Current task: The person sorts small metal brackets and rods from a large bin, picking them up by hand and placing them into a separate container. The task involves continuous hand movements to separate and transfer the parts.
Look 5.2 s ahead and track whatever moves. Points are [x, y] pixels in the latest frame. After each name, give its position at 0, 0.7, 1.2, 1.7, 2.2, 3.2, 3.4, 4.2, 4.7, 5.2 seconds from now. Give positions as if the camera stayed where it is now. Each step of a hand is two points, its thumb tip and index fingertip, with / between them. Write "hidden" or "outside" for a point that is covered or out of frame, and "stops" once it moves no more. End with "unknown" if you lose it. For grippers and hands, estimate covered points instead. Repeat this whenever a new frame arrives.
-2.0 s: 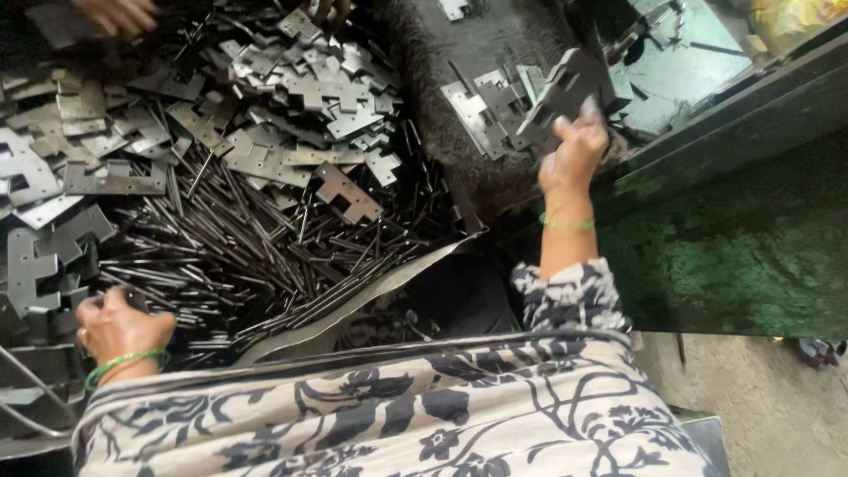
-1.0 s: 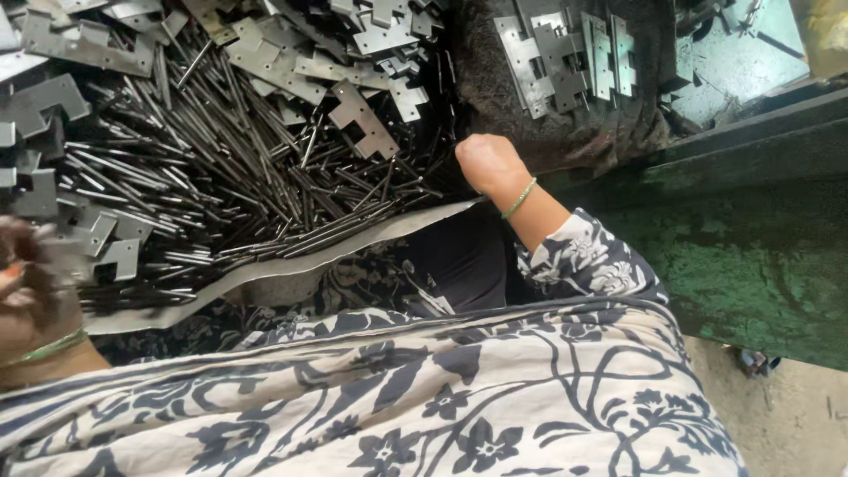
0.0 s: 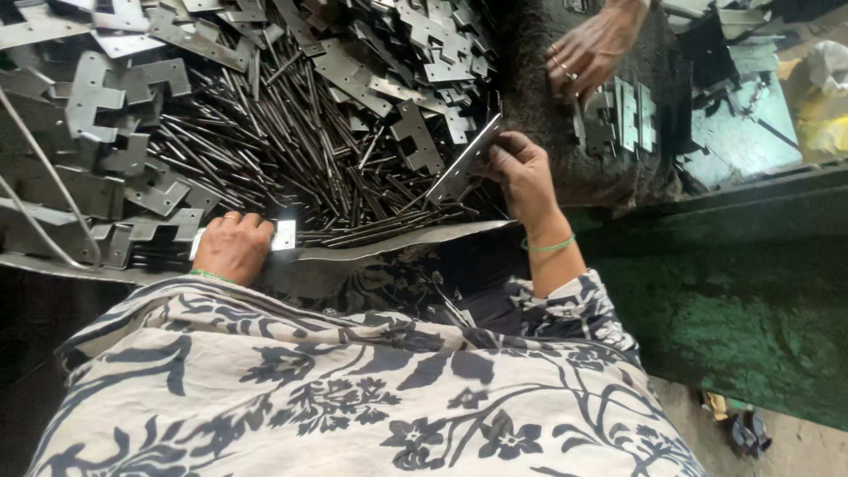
large notched hinge plate: [464, 160] [419, 140] [317, 176] [492, 76] [510, 43] hidden hidden hidden hidden hidden
large notched hinge plate: [244, 240] [175, 187] [290, 179] hidden hidden hidden hidden hidden hidden hidden
large notched hinge plate: hidden hidden hidden [148, 248] [90, 216] [234, 169] [230, 130] [216, 119] [304, 203] hidden
small notched hinge plate: hidden hidden hidden hidden hidden [433, 163] [449, 155] [455, 172] [325, 215] [621, 65]
left hand: [258, 237]/[261, 235] [86, 131]/[118, 135] [312, 197]/[302, 173] [182, 261]/[173, 235] [28, 220]/[54, 210] [247, 165]/[251, 156] [236, 142]/[230, 132] [218, 115]/[225, 112] [292, 179]/[336, 182] [69, 192]/outside
right hand: [487, 152]/[482, 145] [434, 168]/[434, 137] [334, 206]/[314, 170] [498, 98]/[512, 56] [499, 76]/[495, 53] [427, 158]/[430, 140] [452, 137]/[451, 131] [460, 165]/[453, 157] [342, 225]/[317, 175] [582, 86]/[597, 59]

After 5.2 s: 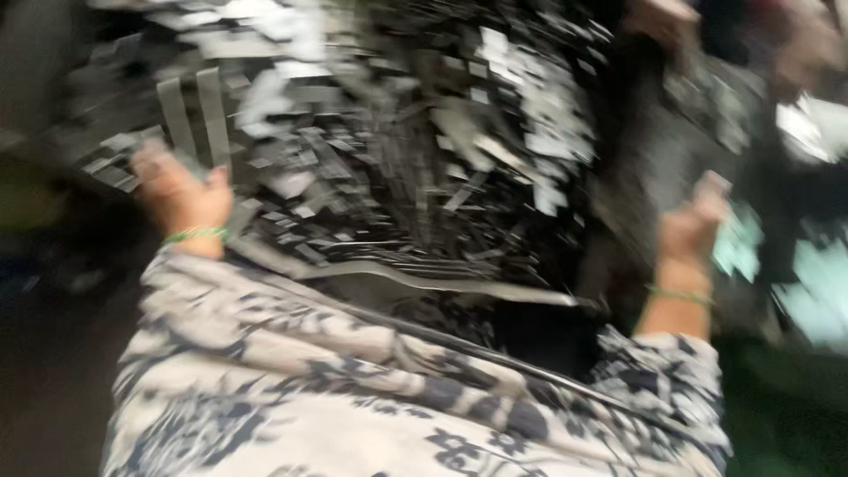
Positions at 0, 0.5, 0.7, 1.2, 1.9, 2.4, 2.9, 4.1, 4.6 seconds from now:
U-shaped metal rake: [197, 130] [197, 130] [188, 130] [377, 219] [273, 221] [253, 207] [253, 175] [354, 189] [453, 141]
left hand: [222, 173]/[156, 143] [217, 185]/[208, 181] [218, 156]/[220, 143] [359, 299]/[362, 266] [288, 227]/[253, 181] [294, 235]/[246, 184] [294, 163]/[240, 144] [367, 202]/[338, 176] [440, 144]/[441, 100]
right hand: [668, 201]/[688, 181] [604, 242]/[614, 224] [547, 239]/[547, 219] [384, 220]/[392, 186] [310, 247]/[288, 214] [300, 228]/[283, 204] [291, 170]/[293, 160] [354, 199]/[365, 189] [442, 145]/[447, 126]

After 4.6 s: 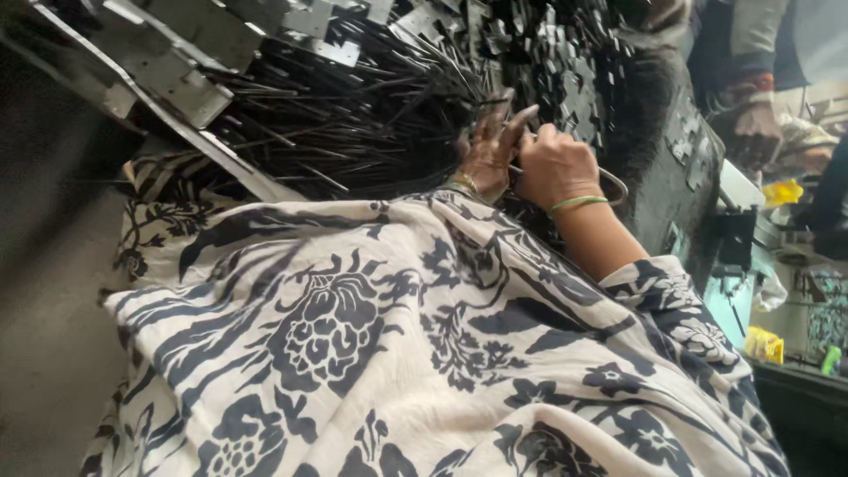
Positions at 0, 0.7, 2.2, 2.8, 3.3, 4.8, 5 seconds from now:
U-shaped metal rake: [541, 166] [430, 119] [480, 121] [440, 165] [442, 220] [478, 213] [475, 211]
left hand: [505, 156]/[527, 116] [146, 68]/[82, 12] [343, 156]/[323, 123] [353, 163]/[317, 119] [347, 167]/[314, 121] [453, 165]/[453, 160] [461, 157]/[463, 155]
right hand: [521, 163]/[532, 146] [436, 157]/[451, 113] [468, 153]/[489, 127] [444, 198]/[455, 169] [453, 251]/[459, 203] [446, 211]/[465, 183] [441, 203]/[464, 176]

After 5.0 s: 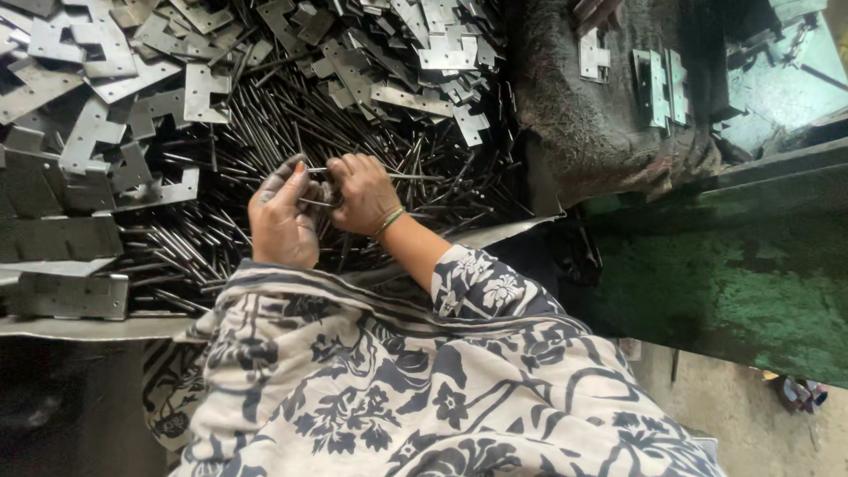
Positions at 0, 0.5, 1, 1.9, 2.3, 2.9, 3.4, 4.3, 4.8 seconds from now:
U-shaped metal rake: [364, 189] [340, 211] [260, 253] [420, 178] [396, 180] [303, 223] [215, 281] [379, 239] [317, 73]
left hand: [294, 162]/[301, 154] [283, 231]/[270, 193] [218, 321]/[186, 269] [343, 191]/[348, 157] [342, 190]/[337, 164] [248, 300]/[228, 254] [156, 382]/[138, 331] [412, 322]/[460, 298] [219, 220]/[159, 198]
right hand: [337, 199]/[333, 162] [303, 218]/[295, 187] [239, 293]/[214, 245] [389, 188]/[376, 153] [365, 183]/[368, 164] [279, 269]/[261, 232] [206, 333]/[158, 299] [389, 220]/[354, 221] [337, 122]/[309, 57]

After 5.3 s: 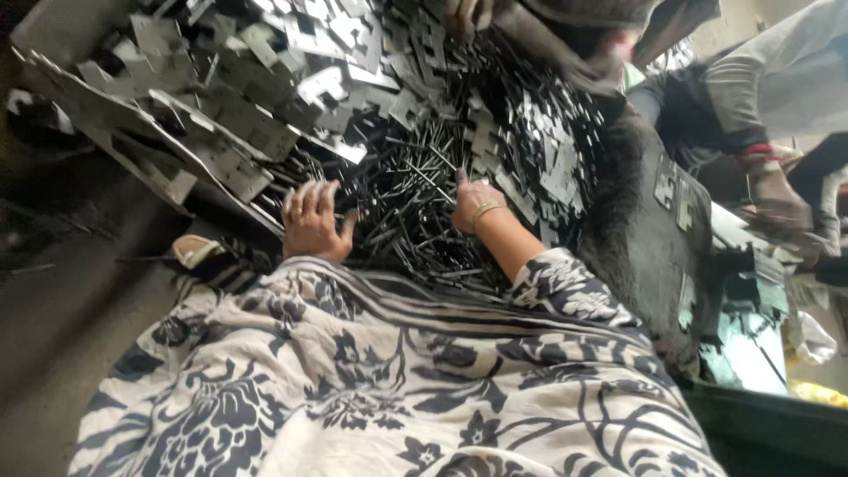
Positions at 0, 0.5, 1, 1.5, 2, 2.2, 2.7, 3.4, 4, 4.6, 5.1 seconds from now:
U-shaped metal rake: [437, 172] [487, 233] [537, 232] outside outside outside [386, 175] [189, 3] [390, 156] [226, 56] [344, 145]
left hand: [358, 212]/[335, 181] [358, 206]/[334, 176] [282, 163]/[253, 132] [261, 156]/[224, 126] [270, 147]/[233, 115] [282, 157]/[225, 115] [287, 161]/[215, 107] [265, 151]/[213, 110] [282, 151]/[203, 105] [295, 156]/[245, 119] [284, 162]/[234, 117]
right hand: [464, 209]/[465, 163] [512, 262]/[515, 215] [536, 275]/[532, 246] [374, 32]/[383, 23] outside [335, 56]/[352, 15] [437, 233]/[421, 169] [235, 48]/outside [439, 184]/[413, 135] [269, 103]/[277, 94] [385, 186]/[374, 134]

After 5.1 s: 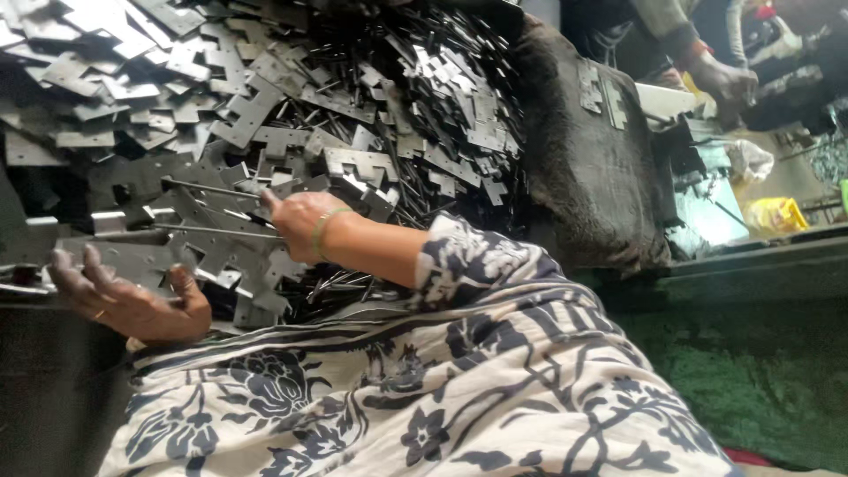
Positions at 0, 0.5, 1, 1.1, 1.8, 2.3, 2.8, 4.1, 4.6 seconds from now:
U-shaped metal rake: [238, 215] [536, 138] [487, 90] [473, 84] [495, 175] [496, 230] [525, 200] [237, 199] [84, 219]
left hand: [175, 269]/[94, 246] [165, 256]/[107, 241] [182, 254]/[126, 241] [182, 252]/[128, 239] [155, 253]/[109, 235] [155, 253]/[106, 240] [158, 248]/[108, 241] [34, 259]/outside unknown
right hand: [302, 239]/[267, 187] [513, 174]/[524, 144] [481, 128]/[499, 110] [474, 120]/[491, 99] [507, 216]/[507, 173] [513, 280]/[513, 234] [514, 235]/[534, 216] [319, 300]/[284, 255] [436, 345]/[431, 339]

